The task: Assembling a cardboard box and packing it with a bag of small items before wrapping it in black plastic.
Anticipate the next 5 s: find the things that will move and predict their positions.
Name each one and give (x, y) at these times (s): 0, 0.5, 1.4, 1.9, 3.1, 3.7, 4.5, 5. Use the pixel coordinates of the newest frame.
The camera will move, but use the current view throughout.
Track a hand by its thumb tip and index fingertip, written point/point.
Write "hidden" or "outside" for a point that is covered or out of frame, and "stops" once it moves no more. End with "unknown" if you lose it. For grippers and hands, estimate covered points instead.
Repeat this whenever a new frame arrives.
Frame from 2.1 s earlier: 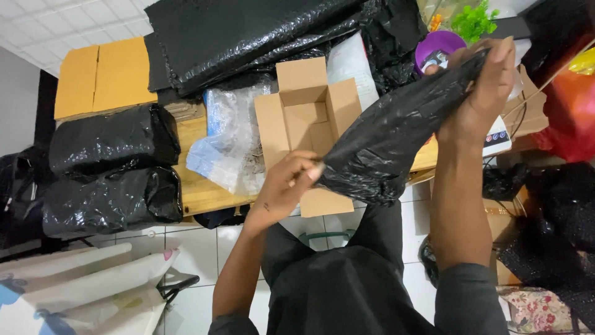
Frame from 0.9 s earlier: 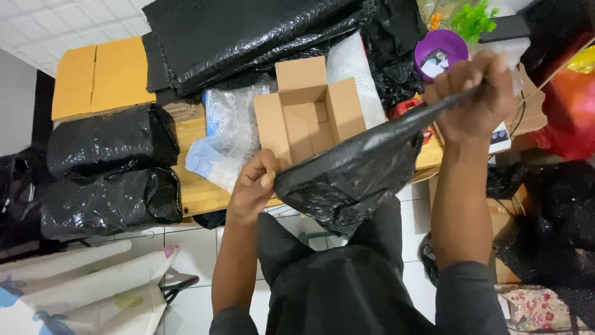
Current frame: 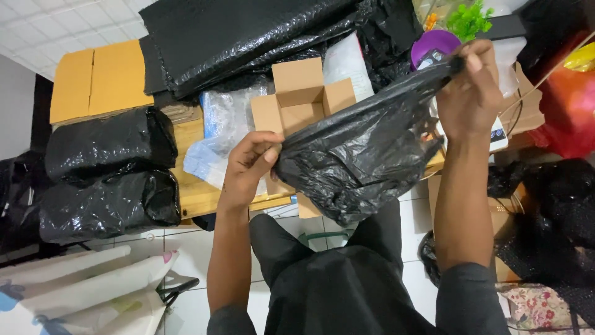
black plastic bag: (361, 154) (328, 137) (312, 128) (326, 114) (330, 110) (346, 122) (357, 126) (365, 128)
left hand: (273, 150)/(282, 142) (268, 119)/(261, 99) (287, 173)/(282, 164) (261, 158)/(269, 145) (251, 149)/(259, 154) (291, 163)/(291, 150) (305, 168)/(302, 156) (346, 164)/(343, 139)
right hand: (465, 58)/(465, 59) (409, 95)/(422, 68) (383, 133)/(384, 126) (407, 122)/(412, 115) (418, 123)/(426, 114) (429, 130)/(420, 120) (409, 155)/(401, 142) (417, 154)/(406, 135)

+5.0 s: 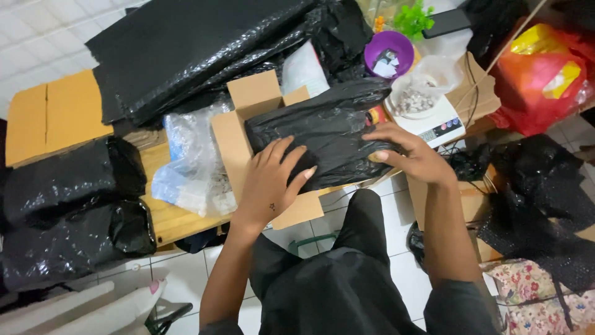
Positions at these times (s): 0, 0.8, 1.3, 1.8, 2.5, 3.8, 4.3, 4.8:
black plastic bag: (321, 135) (348, 126) (278, 124) stops
clear bag of small white stones: (423, 89) (426, 85) (371, 78) (274, 147) (274, 165) (278, 162) (284, 164) (286, 170)
left hand: (310, 171)/(305, 147) (322, 153)/(317, 132) (317, 153)/(308, 120) (295, 170)/(276, 127) (269, 164)/(270, 142) (262, 152)/(264, 128) (254, 151)/(265, 132) (255, 151)/(261, 154)
right hand: (377, 153)/(365, 136) (444, 78)/(439, 79) (391, 63)/(397, 62) (279, 149)/(276, 139) (277, 172)/(277, 109) (298, 139)/(299, 148) (298, 141)/(303, 138) (305, 141)/(315, 136)

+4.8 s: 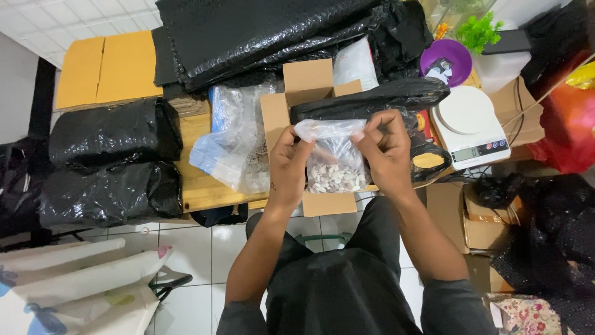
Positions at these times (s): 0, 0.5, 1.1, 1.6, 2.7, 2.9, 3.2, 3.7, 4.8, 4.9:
clear bag of small white stones: (333, 158) (333, 152) (324, 152) (327, 137) (329, 146) (329, 154) (330, 142) (332, 151) (326, 139) (326, 137)
left hand: (311, 133)/(315, 138) (309, 137)/(312, 124) (298, 128)/(292, 110) (307, 148)/(308, 130) (302, 148)/(314, 135) (298, 150)/(310, 142) (296, 147)/(294, 133) (313, 152)/(300, 127) (294, 142)/(282, 126) (294, 138)/(278, 122)
right hand: (358, 132)/(370, 129) (363, 130)/(369, 106) (344, 175)/(343, 162) (346, 164)/(347, 128) (364, 149)/(353, 132) (362, 146)/(342, 130) (365, 150)/(371, 140) (354, 160)/(351, 148) (356, 139)/(354, 144) (356, 137)/(356, 144)

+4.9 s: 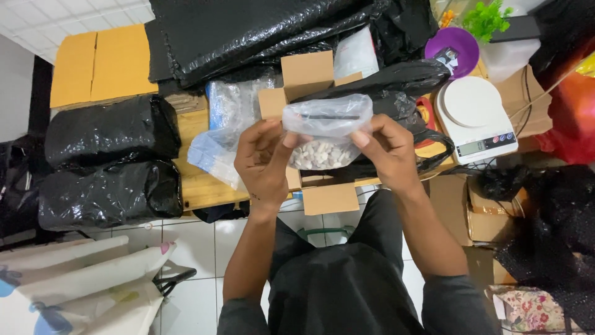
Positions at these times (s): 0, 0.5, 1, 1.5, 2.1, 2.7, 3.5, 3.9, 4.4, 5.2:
clear bag of small white stones: (326, 134) (331, 135) (330, 132) (328, 136) (331, 141) (339, 157) (343, 168) (344, 171) (341, 175) (332, 161)
left hand: (294, 137)/(276, 120) (297, 138)/(281, 121) (290, 138)/(307, 129) (301, 153)/(303, 123) (303, 144)/(304, 146) (305, 135)/(316, 136) (293, 138)/(305, 144) (298, 140)/(309, 146) (292, 138)/(304, 141) (280, 131)/(291, 137)
right hand: (358, 133)/(358, 141) (361, 126)/(354, 137) (368, 125)/(375, 117) (361, 138)/(349, 117) (360, 136)/(354, 133) (373, 129)/(362, 129) (389, 157)/(343, 147) (387, 159)/(371, 134) (379, 164)/(365, 163) (403, 161)/(374, 124)

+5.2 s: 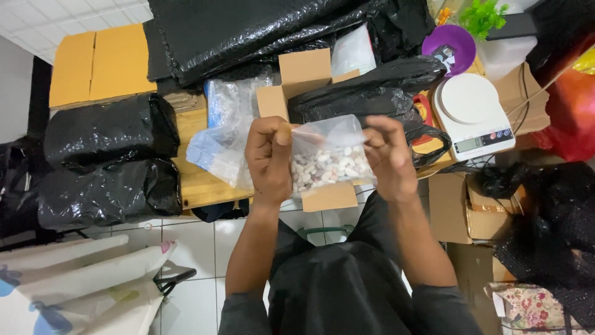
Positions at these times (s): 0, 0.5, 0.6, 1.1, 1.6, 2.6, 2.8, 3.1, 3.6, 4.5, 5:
clear bag of small white stones: (329, 157) (327, 142) (326, 134) (319, 125) (323, 121) (325, 124) (326, 123) (326, 121) (321, 120) (310, 115) (320, 97)
left hand: (277, 127)/(289, 134) (314, 146)/(317, 153) (308, 143)/(310, 146) (303, 123)/(303, 110) (312, 103)/(316, 97) (299, 100)/(307, 92) (302, 104)/(303, 107) (306, 107)/(298, 121) (283, 90)/(285, 93) (309, 147)/(287, 82) (313, 105)/(314, 117)
right hand: (399, 157)/(371, 121) (353, 110)/(344, 107) (352, 104)/(344, 96) (336, 106)/(330, 95) (356, 100)/(348, 100) (348, 112)/(335, 100) (356, 101)/(340, 86) (358, 95)/(349, 87) (349, 91)/(343, 83) (346, 69)/(341, 66) (378, 59)/(386, 29)

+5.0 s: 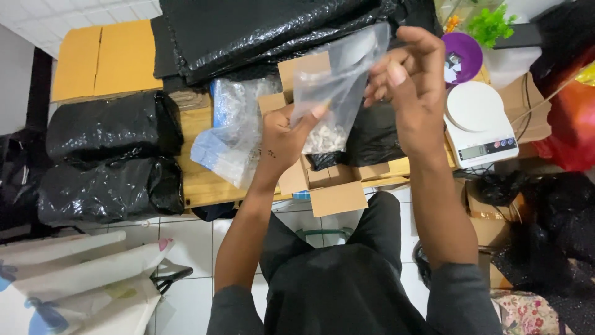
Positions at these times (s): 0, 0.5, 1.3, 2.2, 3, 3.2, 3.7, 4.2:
clear bag of small white stones: (330, 102) (322, 103) (328, 107) (323, 132) (337, 147) (334, 148) (335, 145) (341, 145)
left hand: (323, 110)/(324, 122) (307, 96)/(322, 120) (293, 103)/(315, 109) (294, 118)/(290, 99) (314, 133)/(296, 113) (333, 165)/(301, 103) (336, 181)/(323, 123) (341, 187)/(327, 129)
right hand: (393, 68)/(402, 37) (354, 102)/(346, 121) (368, 101)/(354, 112) (346, 147)/(340, 112) (350, 148)/(355, 154) (351, 146)/(356, 154) (346, 134)/(353, 139) (351, 120)/(362, 119)

